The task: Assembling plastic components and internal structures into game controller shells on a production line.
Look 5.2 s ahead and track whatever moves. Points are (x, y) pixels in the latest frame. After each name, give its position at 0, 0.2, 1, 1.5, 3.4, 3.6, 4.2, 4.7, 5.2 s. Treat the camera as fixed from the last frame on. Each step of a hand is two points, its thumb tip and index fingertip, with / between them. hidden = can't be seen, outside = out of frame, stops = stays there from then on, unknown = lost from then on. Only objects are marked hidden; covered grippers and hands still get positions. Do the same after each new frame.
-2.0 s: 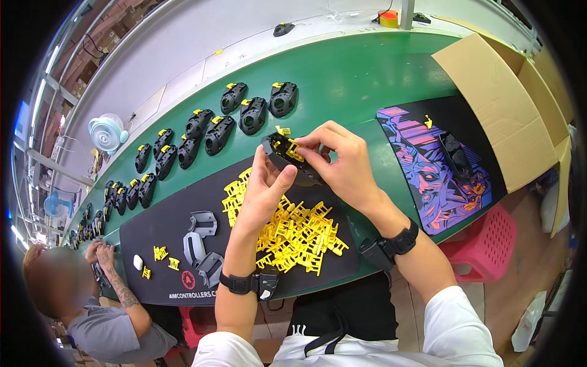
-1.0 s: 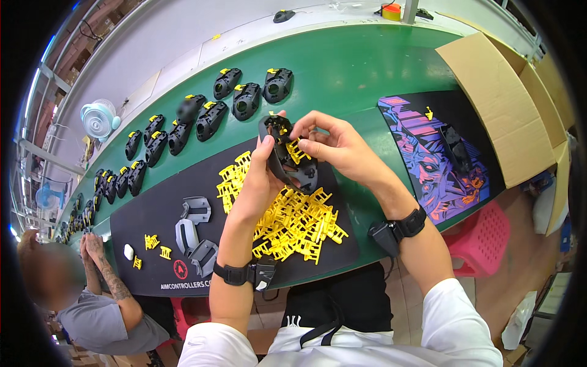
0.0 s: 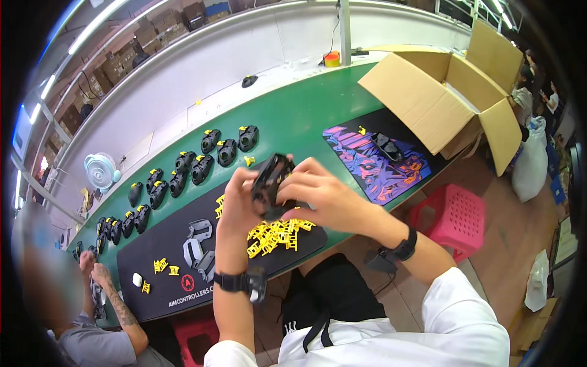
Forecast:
black plastic shell with yellow tab: (272, 185) (289, 134) (277, 131) stops
black plastic shell with yellow tab: (249, 81) (249, 81) (249, 81) (250, 80) outside outside (332, 38) (210, 188) (233, 179)
left hand: (254, 163)/(281, 158) (295, 126)/(281, 119) (231, 281)/(228, 275) (256, 317)/(255, 310) (223, 91)/(244, 107) outside (362, 29)/(271, 92) (190, 178)/(215, 198) (202, 179)/(225, 164)
right hand: (294, 216)/(284, 193) (364, 170)/(355, 135) (222, 76)/(237, 76) (248, 88)/(252, 79) outside outside (404, 56)/(381, 87) (319, 191)/(307, 180) (311, 162)/(300, 154)

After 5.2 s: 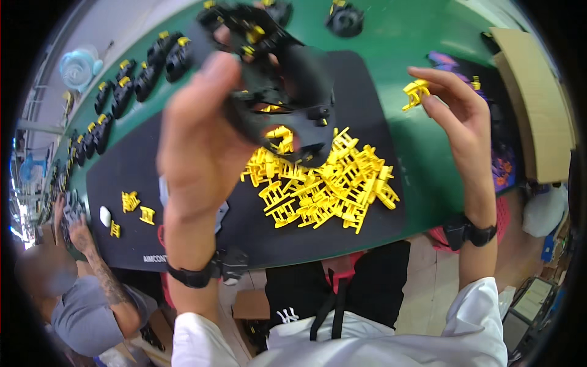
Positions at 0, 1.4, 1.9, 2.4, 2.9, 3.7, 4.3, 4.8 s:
black plastic shell with yellow tab: (273, 83) (291, 107) (289, 119) (280, 111) (277, 106) (299, 107) (293, 106) (295, 114)
yellow ladder-shaped plastic clip: (415, 94) (305, 91) (297, 115) (296, 105) (287, 94) (298, 91) (300, 88) (310, 99)
left hand: (174, 74)/(254, 36) (287, 114)/(251, 44) (260, 103)/(276, 55) (239, 89)/(274, 48) (262, 111)/(250, 45) (340, 144)/(266, 58) (326, 141)/(255, 51) (295, 127)/(244, 41)
right hand: (425, 100)/(411, 74) (324, 71)/(314, 57) (305, 117)/(306, 100) (305, 100)/(306, 90) (307, 94)/(312, 69) (309, 89)/(314, 74) (316, 82)/(319, 70) (324, 74)/(321, 52)

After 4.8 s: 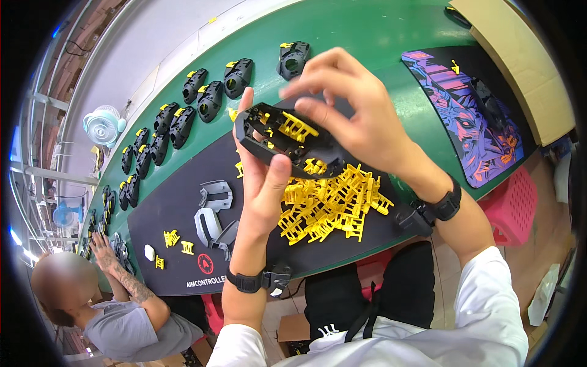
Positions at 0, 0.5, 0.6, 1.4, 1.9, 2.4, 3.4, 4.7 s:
black plastic shell with yellow tab: (289, 140) (292, 145) (293, 147) (289, 157) (282, 148) (278, 121) (287, 138) (293, 149)
yellow ladder-shaped plastic clip: (297, 128) (298, 135) (301, 137) (310, 156) (306, 142) (297, 115) (296, 128) (305, 143)
left hand: (286, 150)/(244, 95) (261, 132)/(263, 94) (262, 130)/(274, 95) (256, 120)/(299, 125) (241, 118)/(298, 109) (287, 137)/(238, 90) (256, 134)/(262, 97) (242, 128)/(283, 103)
right hand: (303, 106)/(295, 92) (301, 135)/(290, 115) (306, 135)/(295, 116) (315, 166)/(312, 162) (321, 128)/(315, 131) (308, 109)/(306, 102) (304, 108)/(295, 106) (308, 145)/(316, 137)

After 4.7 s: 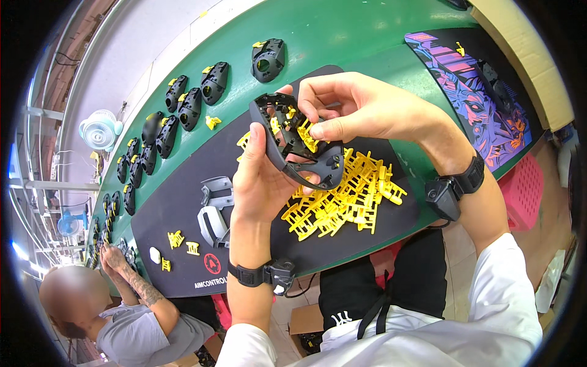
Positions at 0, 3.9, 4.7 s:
left hand: (240, 122)/(283, 92) (292, 256)/(292, 248) (262, 286)/(261, 276)
right hand: (313, 136)/(322, 127) outside (421, 344)/(422, 333)

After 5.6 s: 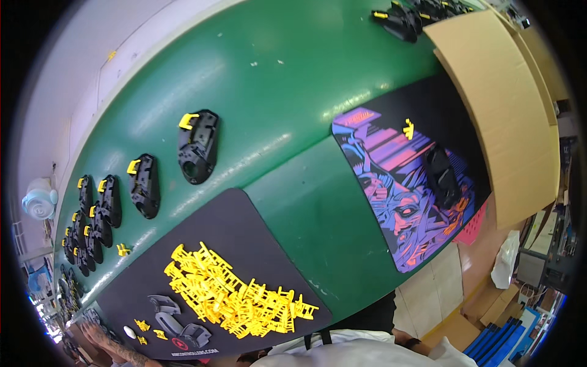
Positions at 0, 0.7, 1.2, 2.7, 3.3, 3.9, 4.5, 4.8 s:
left hand: (254, 294)/(249, 287) (250, 334)/(250, 328) (262, 362)/(261, 355) (340, 332)/(341, 327) (245, 364)/(237, 356) (223, 335)/(193, 323) (190, 323)/(180, 315) (200, 318)/(197, 316)
right hand: (392, 268)/(383, 266) (392, 295)/(387, 296) (401, 284)/(400, 284) (385, 293)/(383, 292) (371, 299)/(368, 299) (389, 293)/(382, 285) (359, 240)/(349, 235) (366, 244)/(358, 242)

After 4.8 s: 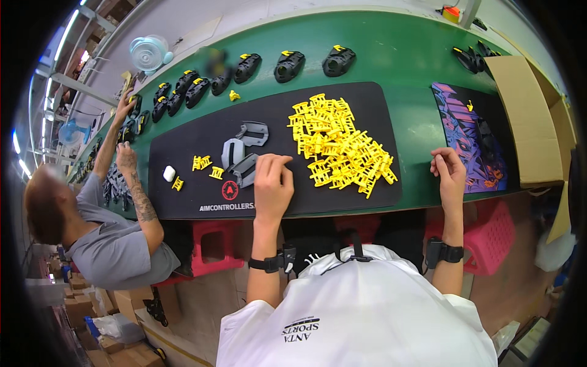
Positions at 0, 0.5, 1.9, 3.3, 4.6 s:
black plastic shell with yellow tab: (468, 61) (468, 61) (441, 49) (299, 92) (342, 92)
yellow ladder-shaped plastic clip: hidden hidden hidden (363, 94) (344, 93)
left hand: (283, 167)/(287, 158) (288, 163)/(291, 159) (297, 98)/(302, 96) (268, 83)/(291, 69) (348, 117)/(326, 72)
right hand: (437, 155)/(432, 154) (436, 160)/(431, 157) (437, 58)/(446, 54) (372, 90)/(362, 85) (351, 93)/(350, 83)

